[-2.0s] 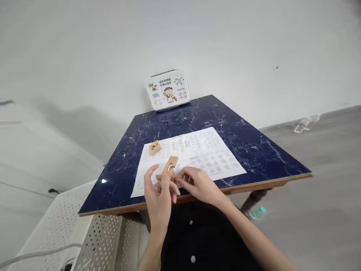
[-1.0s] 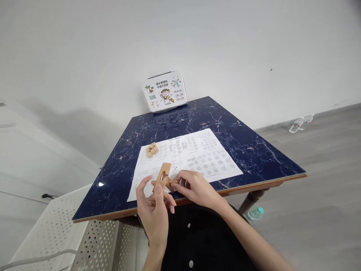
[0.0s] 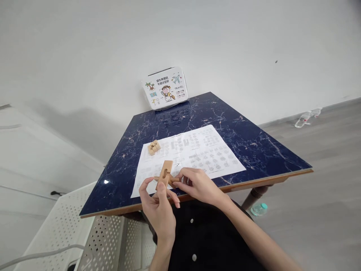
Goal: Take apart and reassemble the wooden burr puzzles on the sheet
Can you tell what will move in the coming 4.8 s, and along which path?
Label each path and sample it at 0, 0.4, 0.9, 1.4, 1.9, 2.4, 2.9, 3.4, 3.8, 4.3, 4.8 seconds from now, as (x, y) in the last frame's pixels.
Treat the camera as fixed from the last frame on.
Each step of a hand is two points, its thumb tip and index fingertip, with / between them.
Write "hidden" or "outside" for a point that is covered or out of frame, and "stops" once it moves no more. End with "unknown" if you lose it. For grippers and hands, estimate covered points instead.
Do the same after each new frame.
darker wooden cross burr puzzle: (166, 176) (169, 177) (170, 177) (172, 176) (171, 176) (169, 175) (176, 165) (203, 127) (208, 127) (212, 127) (212, 127)
left hand: (162, 181)/(156, 180) (168, 184)/(163, 185) (171, 181)/(169, 189) (173, 183)/(182, 202) (171, 183)/(179, 201) (168, 183)/(178, 195) (151, 191)/(156, 199) (142, 182)/(146, 190) (146, 181)/(149, 189) (147, 167)/(147, 174) (160, 151)/(148, 140)
right hand: (175, 184)/(182, 186) (177, 182)/(182, 186) (178, 182)/(183, 185) (179, 180)/(184, 184) (180, 180)/(184, 183) (180, 180)/(184, 182) (185, 166)/(190, 167) (209, 124)/(210, 125) (214, 122)/(217, 122) (184, 134)/(185, 135) (177, 146)/(178, 146)

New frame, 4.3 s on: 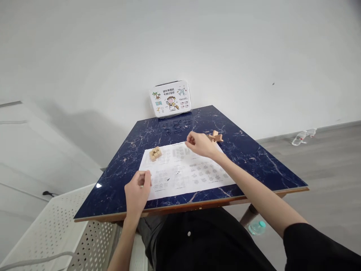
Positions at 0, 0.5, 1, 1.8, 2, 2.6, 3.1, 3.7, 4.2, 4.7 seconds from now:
small pale wooden burr puzzle: (156, 154) (155, 153) (157, 154) (159, 156) (159, 156) (164, 157) (167, 158) (168, 154) stops
left hand: (150, 172)/(149, 180) (162, 157)/(152, 146) (164, 158)/(157, 148) (167, 161)/(160, 150) (166, 161)/(158, 151) (171, 163)/(166, 151) (170, 169)/(167, 154) (168, 160)/(165, 147) stops
right hand: (188, 143)/(189, 144) (180, 154)/(180, 154) (179, 157)/(179, 156) (178, 157)/(178, 157) (178, 157)/(178, 157) (178, 157)/(179, 157) (172, 165)/(171, 153) (172, 161)/(171, 148) (170, 160)/(171, 147) (166, 160)/(170, 148)

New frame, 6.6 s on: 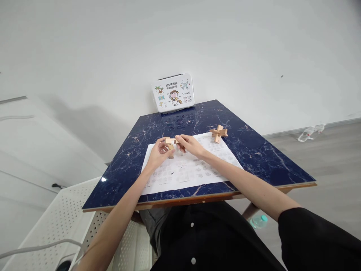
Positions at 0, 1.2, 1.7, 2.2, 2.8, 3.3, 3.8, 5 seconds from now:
right hand: (176, 136)/(178, 145) (178, 134)/(182, 142) (178, 134)/(182, 143) (178, 134)/(182, 143) (174, 142)/(176, 144) (172, 147)/(176, 145) (174, 146)/(176, 146) (177, 149)/(177, 148)

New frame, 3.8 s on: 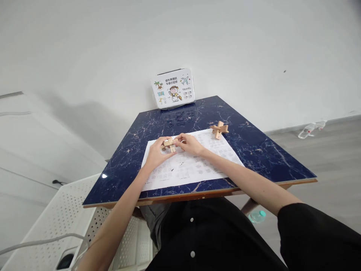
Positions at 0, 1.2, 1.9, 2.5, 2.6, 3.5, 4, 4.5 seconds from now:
small pale wooden burr puzzle: (170, 145) (167, 146) (164, 140) (168, 140) (169, 138) (170, 142) stops
left hand: (177, 152)/(172, 140) (169, 141)/(165, 140) (168, 142)/(160, 136) (174, 146)/(167, 135) (173, 145)/(165, 134) (176, 149)/(170, 136) stops

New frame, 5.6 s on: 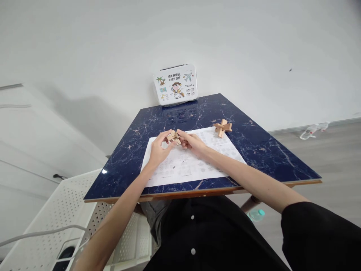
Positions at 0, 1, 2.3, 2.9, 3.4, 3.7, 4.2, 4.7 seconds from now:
small pale wooden burr puzzle: (173, 139) (174, 140) (176, 142) (174, 141) (178, 133) (195, 127) (200, 124) (200, 124)
left hand: (177, 142)/(173, 131) (179, 147)/(174, 134) (180, 152)/(176, 136) (178, 149)/(174, 133) (177, 146)/(167, 127) (175, 145)/(171, 133) (174, 145)/(173, 137) (174, 148)/(173, 150)
right hand: (177, 130)/(181, 140) (176, 132)/(181, 145) (177, 134)/(184, 142) (176, 135)/(180, 142) (179, 128)/(182, 137) (193, 120)/(195, 128) (187, 125)/(188, 129) (171, 141)/(176, 144)

